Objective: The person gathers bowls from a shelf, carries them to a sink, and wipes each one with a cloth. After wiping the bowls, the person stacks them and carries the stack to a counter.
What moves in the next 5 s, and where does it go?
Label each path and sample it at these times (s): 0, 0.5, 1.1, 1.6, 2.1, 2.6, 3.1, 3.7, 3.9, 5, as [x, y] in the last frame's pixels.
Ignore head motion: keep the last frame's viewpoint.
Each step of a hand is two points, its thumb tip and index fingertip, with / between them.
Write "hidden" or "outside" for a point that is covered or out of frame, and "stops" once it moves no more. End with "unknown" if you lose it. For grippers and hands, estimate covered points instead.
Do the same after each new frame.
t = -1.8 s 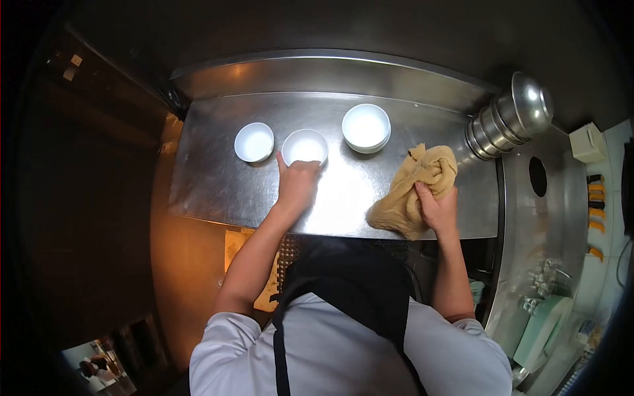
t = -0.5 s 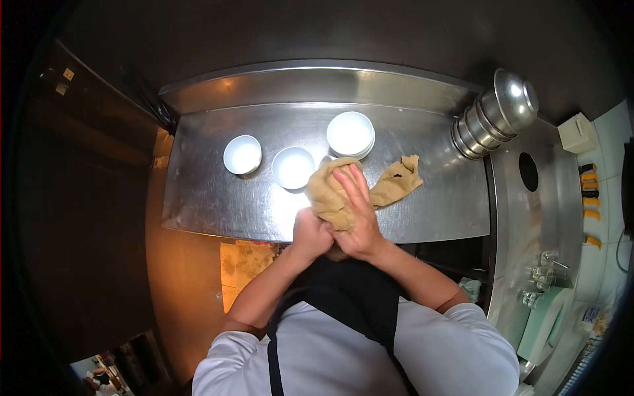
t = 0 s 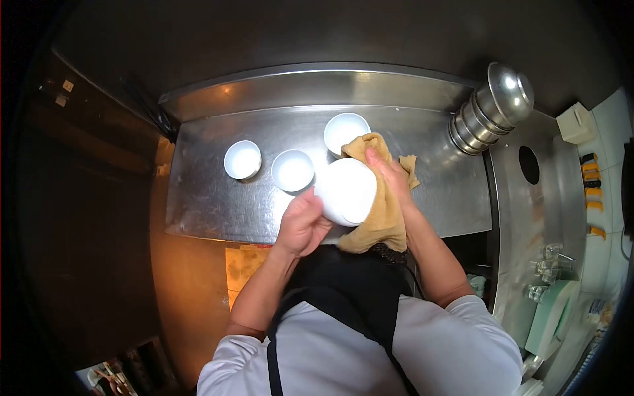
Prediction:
tan cloth: [381, 203] [373, 175] [353, 191] [377, 175] [331, 209] [350, 191] [351, 184] [414, 178] [419, 183] [323, 201]
white bowl: [346, 191] [329, 165] [322, 186] [311, 189] [316, 203] hidden hidden [231, 156] [236, 157] [236, 158]
left hand: [316, 195]/[336, 178] [304, 180]/[322, 158] [313, 175]/[324, 160] [290, 167]/[312, 158] [310, 179]/[323, 172] [306, 196]/[329, 186] [341, 208]/[343, 197] [251, 171]/[251, 168] [253, 173]/[255, 172] [335, 213]/[333, 201]
right hand: [373, 146]/[359, 150] [340, 198]/[345, 169] [340, 223]/[322, 207] [365, 181]/[371, 157] [318, 242]/[314, 225] [365, 176]/[366, 163] [339, 209]/[338, 182] [444, 160]/[428, 148] [453, 166]/[441, 152] [322, 225]/[314, 198]

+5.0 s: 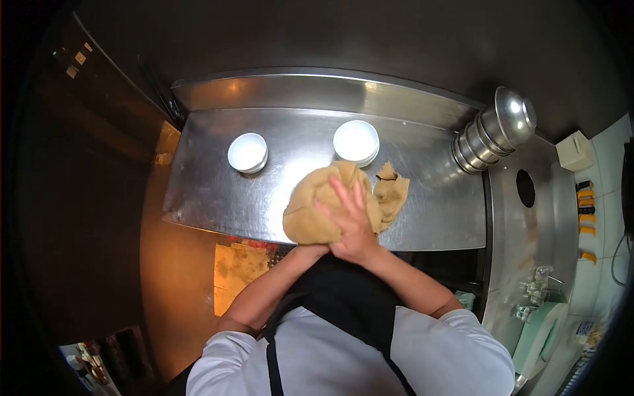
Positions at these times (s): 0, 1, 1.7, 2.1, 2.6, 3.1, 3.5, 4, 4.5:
tan cloth: [332, 201] [360, 148] [336, 205] [323, 201] [335, 191] [364, 194] [334, 198] [350, 196] [407, 193]
white bowl: hidden [343, 192] [310, 192] [310, 194] [310, 196] [338, 200] [314, 175] [285, 146] [244, 150]
left hand: [339, 215]/[339, 203] [335, 208]/[344, 198] [304, 169]/[325, 169] [316, 177]/[336, 178] [301, 165]/[328, 168] [316, 187]/[330, 180] [332, 210]/[323, 190] [299, 173]/[302, 167] [262, 165]/[258, 156]
right hand: [327, 224]/[323, 197] [357, 162]/[347, 151] [356, 211]/[346, 196] [330, 236]/[316, 218] [312, 228]/[311, 205] [369, 168]/[357, 173] [325, 225]/[331, 194] [371, 180]/[354, 171] [457, 174]/[436, 158]

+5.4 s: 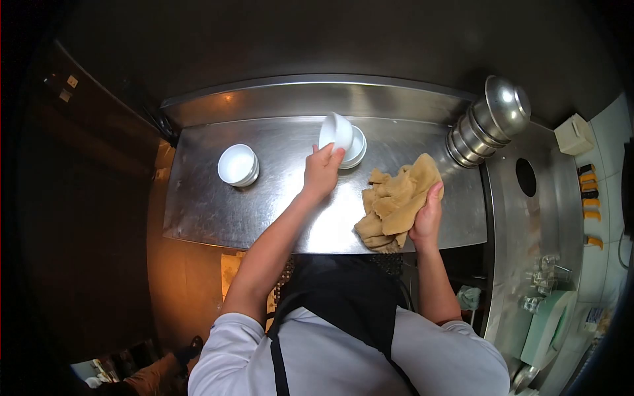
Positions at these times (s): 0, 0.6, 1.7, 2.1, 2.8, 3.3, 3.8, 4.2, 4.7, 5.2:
tan cloth: [399, 203] [343, 191] [349, 188] [317, 194] [345, 216] [330, 221] [347, 208] [350, 202] [354, 216] [357, 199]
white bowl: [336, 134] [308, 191] [309, 183] [290, 208] [297, 209] [304, 216] [298, 212] [308, 218] [303, 205] [305, 190]
left hand: [342, 151]/[344, 149] [321, 213]/[325, 202] [280, 187]/[298, 170] [260, 191]/[298, 175] [297, 207]/[308, 182] [300, 198]/[319, 191] [291, 196]/[312, 183] [301, 193]/[322, 190] [289, 184]/[314, 182] [288, 194]/[300, 179]
right hand: [441, 183]/[421, 169] [327, 197]/[322, 185] [344, 156]/[333, 153] [317, 189]/[315, 178] [310, 214]/[300, 214] [310, 218]/[318, 205] [317, 234]/[309, 229] [324, 228]/[307, 218] [307, 237]/[304, 213] [352, 185]/[355, 175]

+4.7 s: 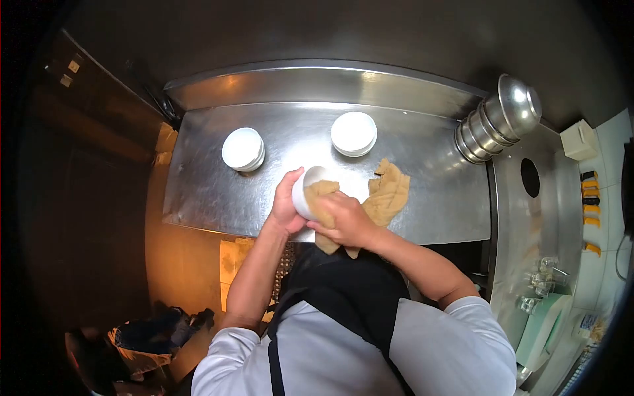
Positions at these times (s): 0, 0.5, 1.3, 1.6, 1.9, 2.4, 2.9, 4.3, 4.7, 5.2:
tan cloth: [365, 206] [368, 188] [353, 184] [408, 167] [426, 174] [419, 170] [371, 183] [343, 212] [360, 201] [346, 186]
white bowl: [313, 192] [317, 176] [317, 153] [244, 137] [238, 146] stops
white bowl: [353, 133] [353, 133] [353, 133] [353, 133] [353, 133] [350, 133] hidden [299, 169] [288, 195] [308, 202]
left hand: [298, 170]/[324, 169] [297, 180]/[309, 166] [307, 180]/[302, 174] [251, 163]/[251, 158] [246, 163]/[249, 152] [358, 152]/[355, 142] [361, 189]/[363, 187] [301, 166]/[305, 145] [262, 170]/[304, 163] [304, 179]/[322, 170]
right hand: [315, 226]/[313, 201] [364, 174]/[366, 163] [354, 154]/[342, 152] [431, 145]/[421, 135] [472, 148]/[451, 136] [448, 144]/[448, 133] [356, 191]/[356, 164] [319, 198]/[314, 185] [360, 192]/[344, 164] [322, 230]/[308, 202]

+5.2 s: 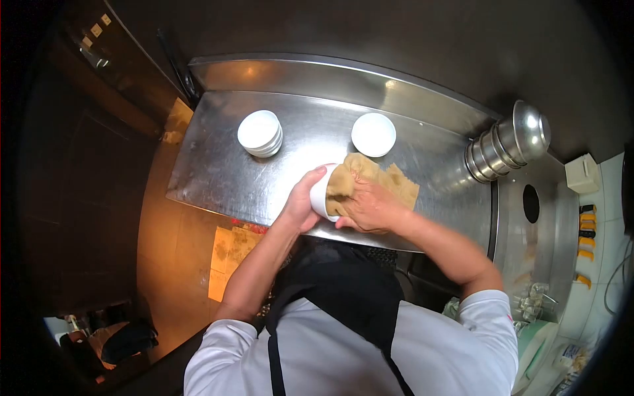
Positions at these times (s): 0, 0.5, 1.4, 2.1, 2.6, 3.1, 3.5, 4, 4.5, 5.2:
tan cloth: [364, 183] [358, 193] [375, 198] [370, 180] [370, 199] [390, 191] [429, 191] [420, 195] [371, 180] [403, 210]
white bowl: [328, 192] [317, 188] [323, 183] [323, 168] [337, 153] [255, 127] stops
white bowl: [373, 134] [373, 134] [373, 134] [373, 134] [373, 134] [373, 134] [374, 132] [368, 131] [352, 171] [366, 172]
left hand: [324, 171]/[341, 165] [301, 164]/[327, 166] [312, 159]/[334, 161] [319, 173]/[327, 161] [348, 186]/[346, 177] [274, 143]/[270, 135] [387, 164]/[385, 143] [375, 150]/[375, 148] [358, 185]/[365, 179] [352, 199]/[365, 186]
right hand: [334, 223]/[325, 193] [338, 225]/[328, 207] [315, 217]/[318, 186] [349, 190]/[359, 167] [341, 170]/[334, 167] [418, 158]/[399, 156] [477, 166]/[465, 158] [456, 178]/[448, 172] [368, 161]/[369, 142] [400, 149]/[378, 146]

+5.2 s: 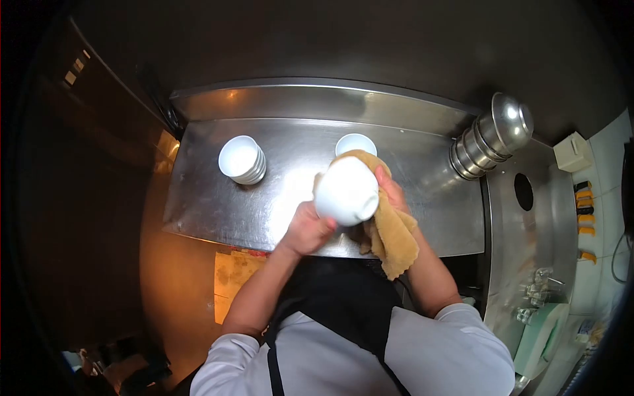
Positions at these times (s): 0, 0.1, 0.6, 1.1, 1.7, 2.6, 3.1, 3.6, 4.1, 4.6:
tan cloth: [388, 223] [379, 215] [352, 212] [353, 203] [356, 216] [364, 205] [371, 200] [399, 206] [399, 214] [364, 198]
white bowl: [347, 191] [344, 178] [317, 203] [321, 215] [318, 207] [342, 197] [229, 151] [239, 156] stops
white bowl: [356, 147] [356, 147] [356, 147] [356, 147] [356, 147] [356, 147] [356, 147] [356, 147] [345, 156] [341, 189]
left hand: [334, 219]/[346, 205] [322, 194]/[328, 166] [296, 185]/[328, 177] [316, 193]/[337, 188] [298, 181]/[319, 182] [356, 226]/[359, 210] [247, 167]/[247, 156] [312, 167]/[301, 143] [355, 172]/[354, 174] [345, 210]/[352, 208]
right hand: [378, 164]/[357, 163] [379, 163]/[362, 159] [353, 231]/[334, 219] [332, 245]/[324, 216] [329, 214]/[328, 199] [363, 157]/[338, 163] [389, 162]/[369, 165] [446, 177]/[423, 168] [430, 194]/[420, 190] [349, 172]/[342, 161]

